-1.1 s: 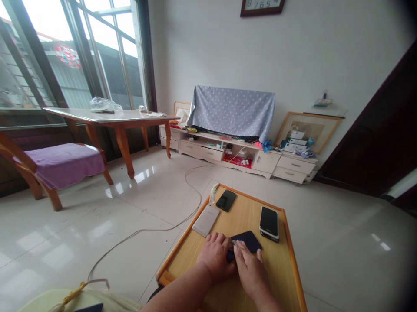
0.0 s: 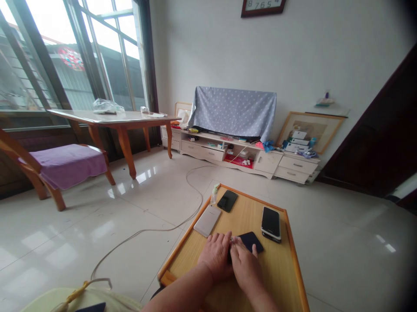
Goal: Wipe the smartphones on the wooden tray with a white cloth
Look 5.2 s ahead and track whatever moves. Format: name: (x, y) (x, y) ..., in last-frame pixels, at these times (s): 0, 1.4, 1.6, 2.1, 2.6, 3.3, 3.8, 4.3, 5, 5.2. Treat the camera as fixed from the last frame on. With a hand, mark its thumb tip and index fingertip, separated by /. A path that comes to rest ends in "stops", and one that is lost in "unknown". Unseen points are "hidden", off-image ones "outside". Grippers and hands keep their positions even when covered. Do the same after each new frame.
white cloth: (235, 241) (243, 237) (238, 241) (240, 240) (242, 240) (238, 248) (237, 250) (236, 245) (249, 244) (252, 248)
left hand: (238, 264)/(232, 234) (237, 265)/(234, 243) (237, 263)/(234, 246) (237, 263)/(233, 246) (237, 264)/(234, 246) (238, 262)/(235, 245) (239, 263)/(235, 245) (238, 260)/(235, 246) (239, 263)/(236, 243) (239, 262)/(237, 242)
right hand: (233, 247)/(228, 239) (244, 245)/(239, 237) (241, 248)/(237, 239) (242, 250)/(238, 241) (244, 250)/(240, 242) (242, 259)/(238, 247) (242, 260)/(236, 249) (241, 255)/(236, 245) (253, 255)/(247, 246) (257, 255)/(250, 248)

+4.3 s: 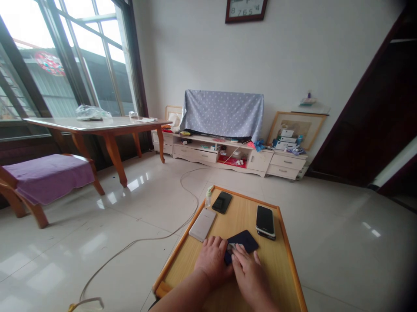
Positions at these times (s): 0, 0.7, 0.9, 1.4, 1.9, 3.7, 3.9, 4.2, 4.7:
red smartphone with dark screen: (240, 246) (241, 246) (243, 248) (244, 245) (243, 244) (249, 255) stops
white cloth: (232, 248) (244, 245) (247, 249) (260, 243) (254, 240) hidden (267, 236) (263, 240) (255, 248)
left hand: (234, 263)/(230, 249) (235, 266)/(231, 245) (235, 265)/(233, 244) (236, 261)/(237, 245) (238, 258)/(239, 248) (241, 273)/(238, 246) (242, 272)/(239, 250) (245, 272)/(241, 250) (249, 272)/(241, 247)
right hand: (237, 257)/(232, 248) (249, 256)/(242, 247) (253, 255)/(246, 250) (265, 244)/(260, 236) (266, 252)/(255, 235) unknown

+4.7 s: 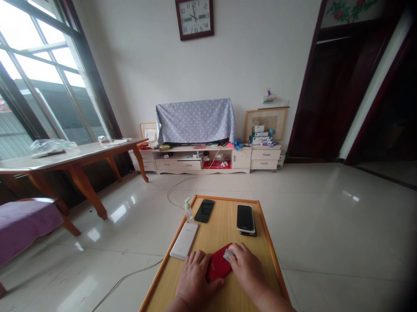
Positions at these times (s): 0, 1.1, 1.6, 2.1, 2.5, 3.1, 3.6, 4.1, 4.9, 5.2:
red smartphone with dark screen: (222, 263) (220, 261) (224, 258) (227, 254) (230, 256) stops
white cloth: (229, 256) (227, 251) (226, 247) (224, 252) (227, 258) (231, 252) (231, 257) (231, 261) (237, 248) (228, 262)
left hand: (223, 283)/(215, 258) (213, 288)/(210, 263) unknown
right hand: (232, 254)/(229, 255) (226, 267)/(221, 251) (223, 269)/(220, 253) (221, 276)/(218, 258) (223, 284)/(220, 264) (230, 271)/(227, 252) (231, 273)/(227, 262) (232, 277)/(228, 265) (236, 262)/(233, 252) (230, 273)/(227, 256)

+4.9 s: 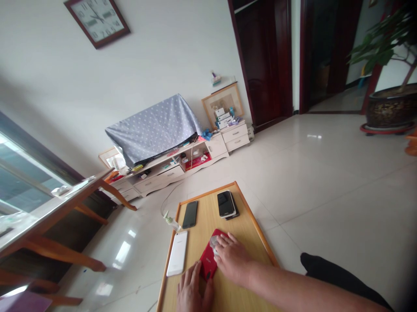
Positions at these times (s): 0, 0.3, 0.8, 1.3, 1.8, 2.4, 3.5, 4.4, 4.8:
white cloth: (214, 244) (208, 262) (207, 258) (206, 262) (205, 259) (210, 241) (215, 242) (213, 241) (209, 246)
right hand: (214, 259)/(213, 248) (210, 273)/(207, 256) (213, 267)/(209, 255) (211, 269)/(208, 256) (208, 272)/(205, 258) (211, 254)/(209, 242) (218, 262)/(217, 243) (216, 258)/(214, 243) (213, 260)/(211, 248)

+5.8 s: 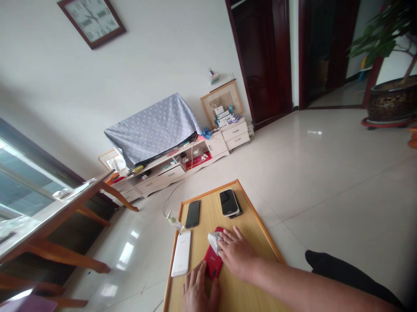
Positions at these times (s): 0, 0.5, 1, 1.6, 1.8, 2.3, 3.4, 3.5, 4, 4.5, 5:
red smartphone with dark screen: (216, 252) (217, 252) (217, 253) (217, 251) (218, 251) (218, 252) (217, 252) (217, 251) (218, 251) (217, 254) (218, 261)
white cloth: (214, 241) (215, 240) (214, 239) (206, 255) (209, 248) (210, 240) (210, 252) (207, 260) (208, 263) (212, 262) (212, 263)
left hand: (213, 280)/(206, 263) (213, 280)/(207, 262) (213, 280)/(207, 262) (214, 281)/(207, 262) (214, 281)/(208, 262) (213, 281)/(207, 262) (213, 281)/(207, 262) (213, 282)/(207, 262) (214, 282)/(207, 262) (211, 285)/(206, 264) (207, 286)/(206, 264)
right hand: (219, 254)/(216, 244) (218, 253)/(215, 244) (218, 250)/(215, 241) (211, 269)/(206, 256) (212, 258)/(209, 249) (213, 252)/(211, 242) (213, 267)/(210, 252) (212, 276)/(208, 259) (213, 280)/(209, 262) (224, 255)/(216, 243) (230, 259)/(226, 253)

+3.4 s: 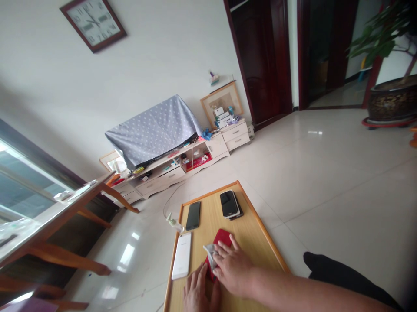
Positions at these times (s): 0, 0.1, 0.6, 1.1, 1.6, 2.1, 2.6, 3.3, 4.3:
red smartphone with dark screen: (218, 254) (218, 253) (218, 253) (217, 256) (219, 263) stops
white cloth: (210, 254) (208, 262) (209, 265) (212, 264) (213, 265) (214, 260) (212, 264) (201, 268) (203, 265)
left hand: (214, 284)/(207, 264) (214, 284)/(208, 264) (215, 285)/(207, 264) (212, 287)/(206, 267) (208, 289)/(207, 266) (221, 281)/(220, 260) (240, 279)/(228, 257) (234, 274)/(218, 256) (234, 270)/(220, 255)
right hand: (213, 270)/(211, 254) (212, 278)/(208, 261) (214, 282)/(209, 264) (224, 257)/(216, 245) (230, 261)/(227, 255) (238, 267)/(228, 251) (238, 267)/(227, 248) (235, 269)/(227, 252) (235, 266)/(227, 252)

